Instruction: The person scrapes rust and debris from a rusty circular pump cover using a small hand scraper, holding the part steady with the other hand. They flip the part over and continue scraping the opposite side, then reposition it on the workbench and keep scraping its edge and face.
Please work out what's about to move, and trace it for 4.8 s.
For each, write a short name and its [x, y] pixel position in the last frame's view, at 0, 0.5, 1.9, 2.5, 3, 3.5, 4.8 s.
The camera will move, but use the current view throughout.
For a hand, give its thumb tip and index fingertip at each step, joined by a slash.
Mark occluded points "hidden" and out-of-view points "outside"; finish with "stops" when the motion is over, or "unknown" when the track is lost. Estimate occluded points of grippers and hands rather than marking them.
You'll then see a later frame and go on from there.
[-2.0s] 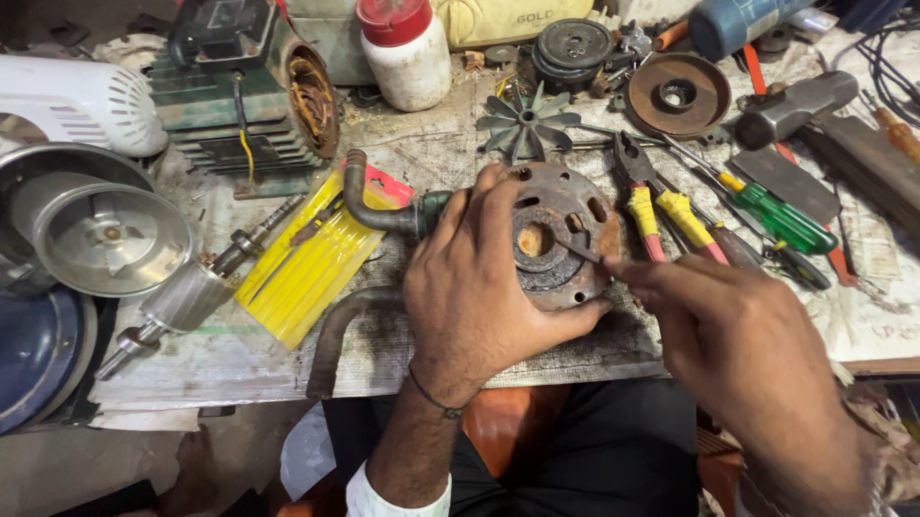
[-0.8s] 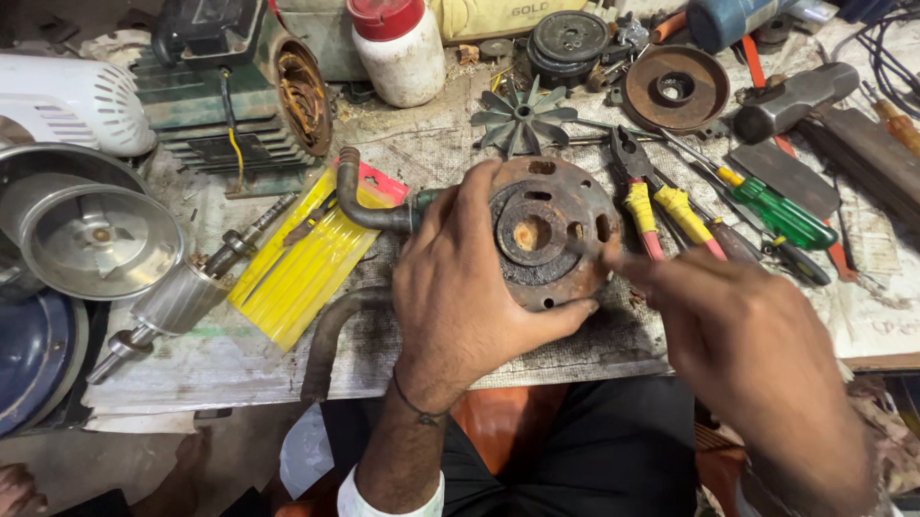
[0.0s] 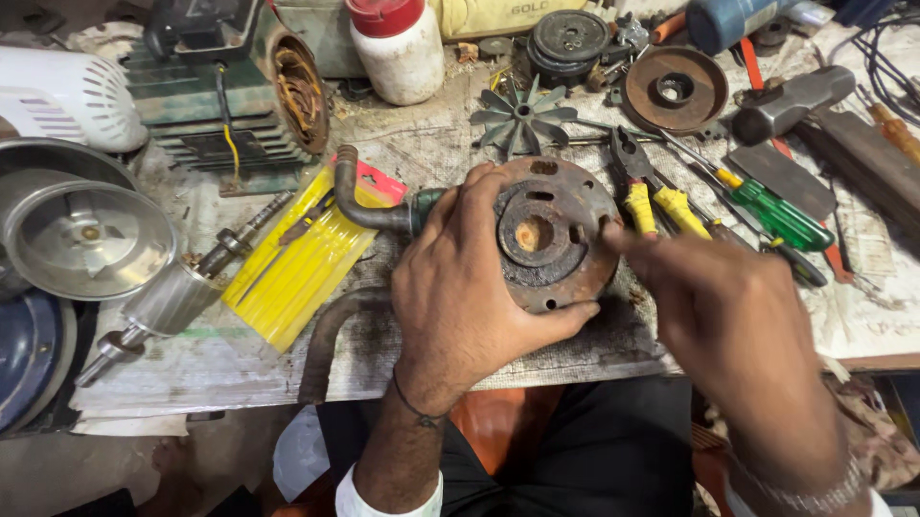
thin metal scraper blade: [592, 230] [585, 258] [582, 243] [587, 243] [584, 272] [589, 220] [596, 270]
right hand: [655, 285]/[619, 256] [652, 289]/[614, 254] [669, 307]/[619, 271] [672, 296]/[618, 257] [665, 316]/[627, 286] [663, 277]/[623, 244] [652, 282]/[602, 239]

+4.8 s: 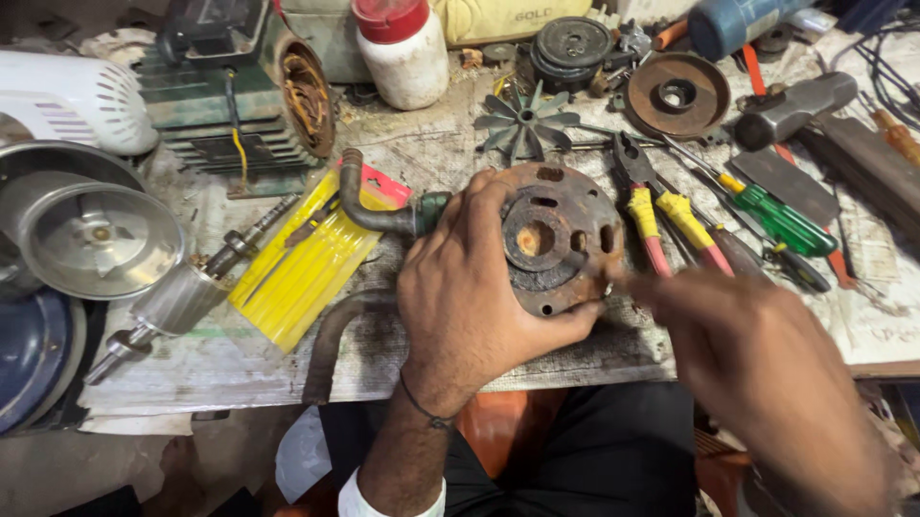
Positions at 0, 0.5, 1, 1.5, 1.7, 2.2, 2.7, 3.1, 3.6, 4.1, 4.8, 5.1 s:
rusty circular pump cover: [545, 238] [543, 238] [542, 234] [544, 235] [543, 237] [542, 238] [540, 239] [545, 240] [542, 230] [559, 363] [562, 314] [561, 313]
thin metal scraper blade: [598, 274] [586, 210] [594, 238] [588, 204] [594, 254] [592, 213] [632, 218] [628, 228] [632, 193] [636, 291] [601, 208] [612, 204]
left hand: [588, 301]/[510, 170] [602, 311]/[493, 166] [593, 301]/[493, 161] [589, 302]/[513, 172] [587, 302]/[511, 171] [585, 304]/[515, 170] [588, 314]/[510, 177] [598, 309]/[513, 188] [574, 307]/[506, 180] [608, 433]/[513, 332] [612, 366]/[532, 286] [617, 369]/[526, 290]
right hand: [654, 286]/[605, 244] [661, 264]/[618, 228] [669, 273]/[630, 252] [657, 259]/[616, 225] [659, 288]/[622, 262] [654, 258]/[612, 222] [647, 270]/[665, 214] [596, 305]/[603, 244] [609, 260]/[614, 190] [625, 331]/[598, 282] [573, 251]/[594, 225] [580, 251]/[588, 223]

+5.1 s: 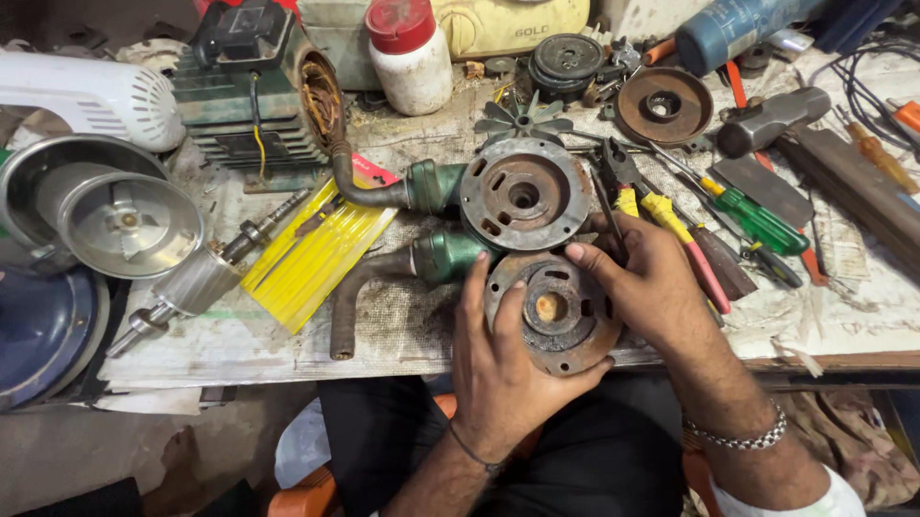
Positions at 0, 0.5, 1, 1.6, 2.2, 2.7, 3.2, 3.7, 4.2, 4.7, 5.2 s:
rusty circular pump cover: [553, 310] [554, 304] [551, 305] [546, 283] [547, 289] [544, 288] [542, 280] [540, 276] [543, 276] [542, 277] [577, 281]
thin metal scraper blade: [605, 208] [613, 203] [608, 205] [608, 199] [598, 264] [638, 265] [645, 300] [653, 334] [660, 368] stops
green pump housing with two bent pipes: [496, 205] [496, 205] [497, 191] [491, 185] stops
pliers with yellow and red handles: [643, 203] [643, 203] [643, 203] [643, 203] [643, 203] [643, 209] [758, 296] [756, 239] [617, 326] [608, 320] [640, 328]
left hand: [606, 363]/[518, 283] [492, 293]/[401, 232] [471, 254]/[408, 190] [461, 237]/[388, 147] [592, 359]/[505, 233] [589, 345]/[514, 237] [591, 345]/[504, 222] [590, 340]/[516, 247] [591, 337]/[517, 252] [572, 354]/[507, 250] [621, 350]/[555, 289]
right hand: [574, 252]/[582, 227] [573, 251]/[588, 217] [574, 249]/[595, 215] [582, 236]/[574, 213] [646, 306]/[622, 258] [636, 284]/[669, 249] [811, 358]/[808, 324] [792, 300]/[789, 259] [659, 379]/[625, 342] [641, 372]/[633, 336] [636, 372]/[647, 326]

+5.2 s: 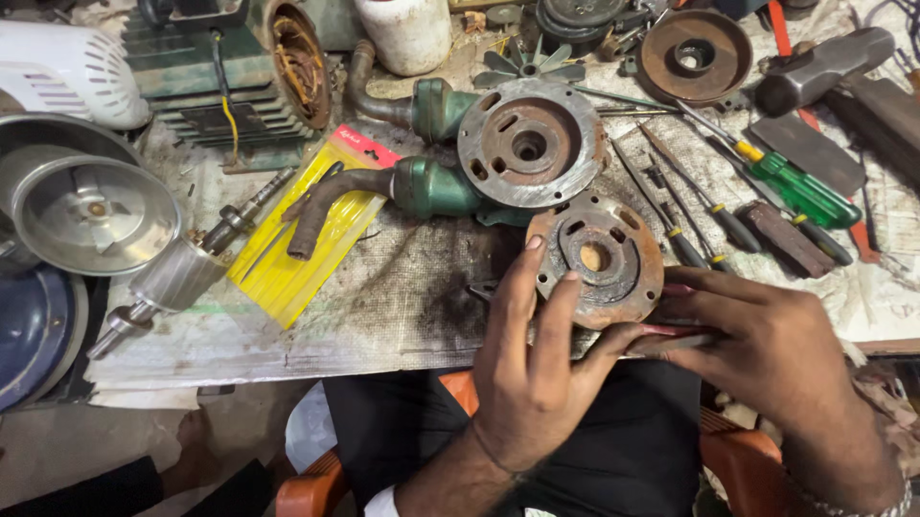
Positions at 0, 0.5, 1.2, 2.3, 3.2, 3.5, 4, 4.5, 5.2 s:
rusty circular pump cover: [594, 261] [588, 263] [592, 262] [576, 267] [536, 268] [538, 264] [543, 264] [527, 240] [528, 239]
thin metal scraper blade: [683, 342] [711, 252] [677, 295] [653, 292] [587, 122] [586, 59] [626, 278] [604, 260] [650, 178]
green pump housing with two bent pipes: [499, 154] [499, 154] [499, 154] [499, 154] [502, 149] [487, 113] stops
pliers with yellow and red handles: [661, 310] [652, 318] [652, 318] [652, 318] [652, 318] [652, 318] [617, 305] [598, 274] [601, 274]
left hand: [641, 336]/[570, 274] [597, 346]/[536, 279] [613, 338]/[528, 218] [602, 343]/[498, 220] [565, 336]/[413, 200] [523, 294]/[400, 174] [585, 341]/[501, 178] [562, 302]/[477, 176] [567, 298]/[486, 183]
right hand: [653, 353]/[665, 304] [723, 282]/[770, 233] [666, 319]/[676, 278] [648, 370]/[661, 233] [553, 223]/[587, 94] [543, 167]/[575, 34] [639, 353]/[638, 263] [608, 314]/[629, 256] [638, 212]/[656, 177]

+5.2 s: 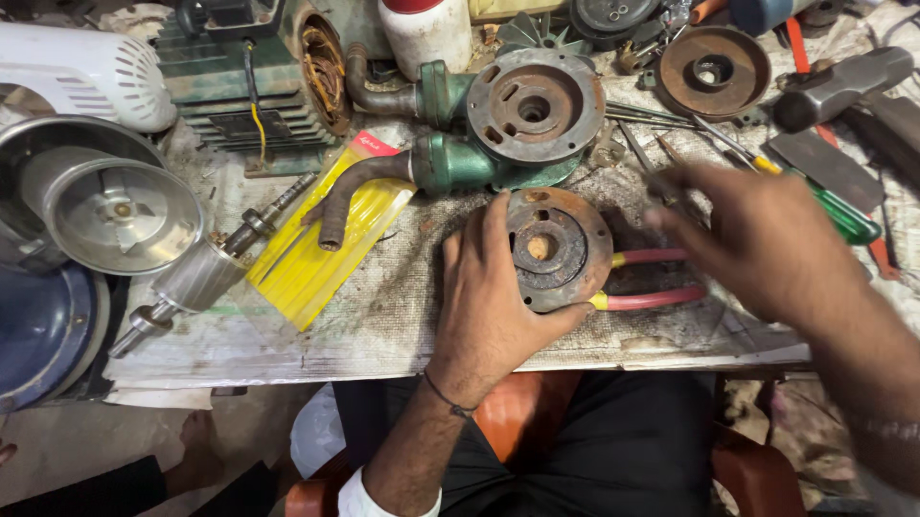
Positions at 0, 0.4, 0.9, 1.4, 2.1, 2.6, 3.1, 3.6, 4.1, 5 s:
rusty circular pump cover: [543, 248] [543, 248] [541, 261] [541, 260] [542, 268] [521, 263] stops
thin metal scraper blade: [664, 190] [580, 54] [590, 67] [594, 82] [617, 271] [590, 259] [570, 264] [645, 228] [562, 273] [575, 292]
pliers with yellow and red handles: [615, 281] [615, 281] [615, 281] [615, 281] [615, 300] [599, 288] [595, 280] [595, 272] stops
left hand: [580, 308]/[502, 192] [578, 311]/[501, 205] [576, 324]/[505, 236] [576, 323]/[498, 227] [571, 336]/[495, 198] [557, 328]/[486, 221] [552, 326]/[478, 229] [552, 333]/[473, 208] [566, 326]/[475, 199] [565, 326]/[478, 205]
right hand: [652, 223]/[670, 189] [559, 103]/[567, 95] [573, 121]/[612, 120] [569, 122]/[605, 132] [641, 337]/[613, 268] [622, 311]/[589, 252] [599, 324]/[576, 244] [639, 273]/[663, 223] [627, 336]/[590, 285] [643, 352]/[616, 317]

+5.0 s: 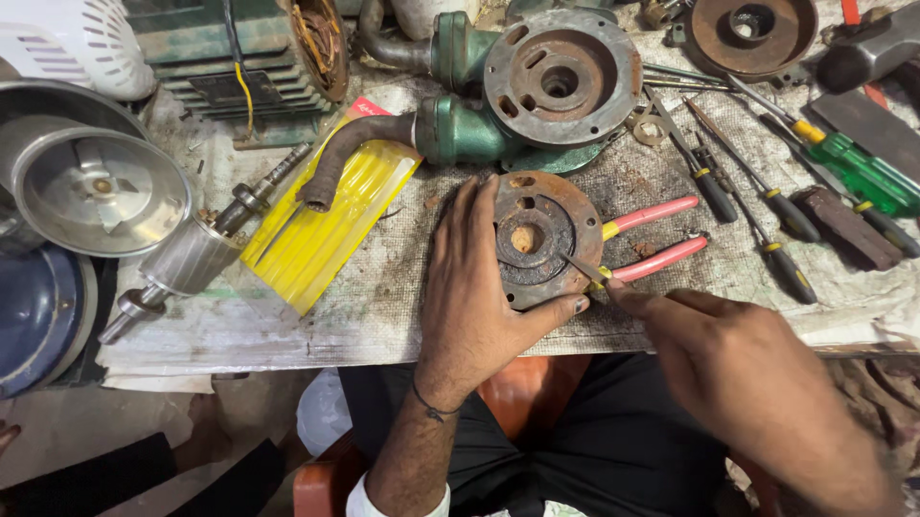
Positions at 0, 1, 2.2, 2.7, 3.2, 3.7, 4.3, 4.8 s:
thin metal scraper blade: [586, 270] [584, 229] [590, 249] [599, 264] [591, 246] [599, 231] [586, 238] [585, 241]
left hand: [577, 306]/[487, 178] [564, 302]/[487, 176] [595, 313]/[567, 226] [625, 346]/[565, 227] [637, 344]/[565, 217] [652, 329]/[574, 210] [625, 321]/[559, 233] [641, 334]/[566, 224]
right hand: [657, 332]/[630, 295] [657, 285]/[623, 253] [641, 289]/[609, 260] [649, 300]/[610, 253] [628, 295]/[606, 249] [633, 296]/[625, 241] [625, 301]/[603, 247] [601, 317]/[618, 266]

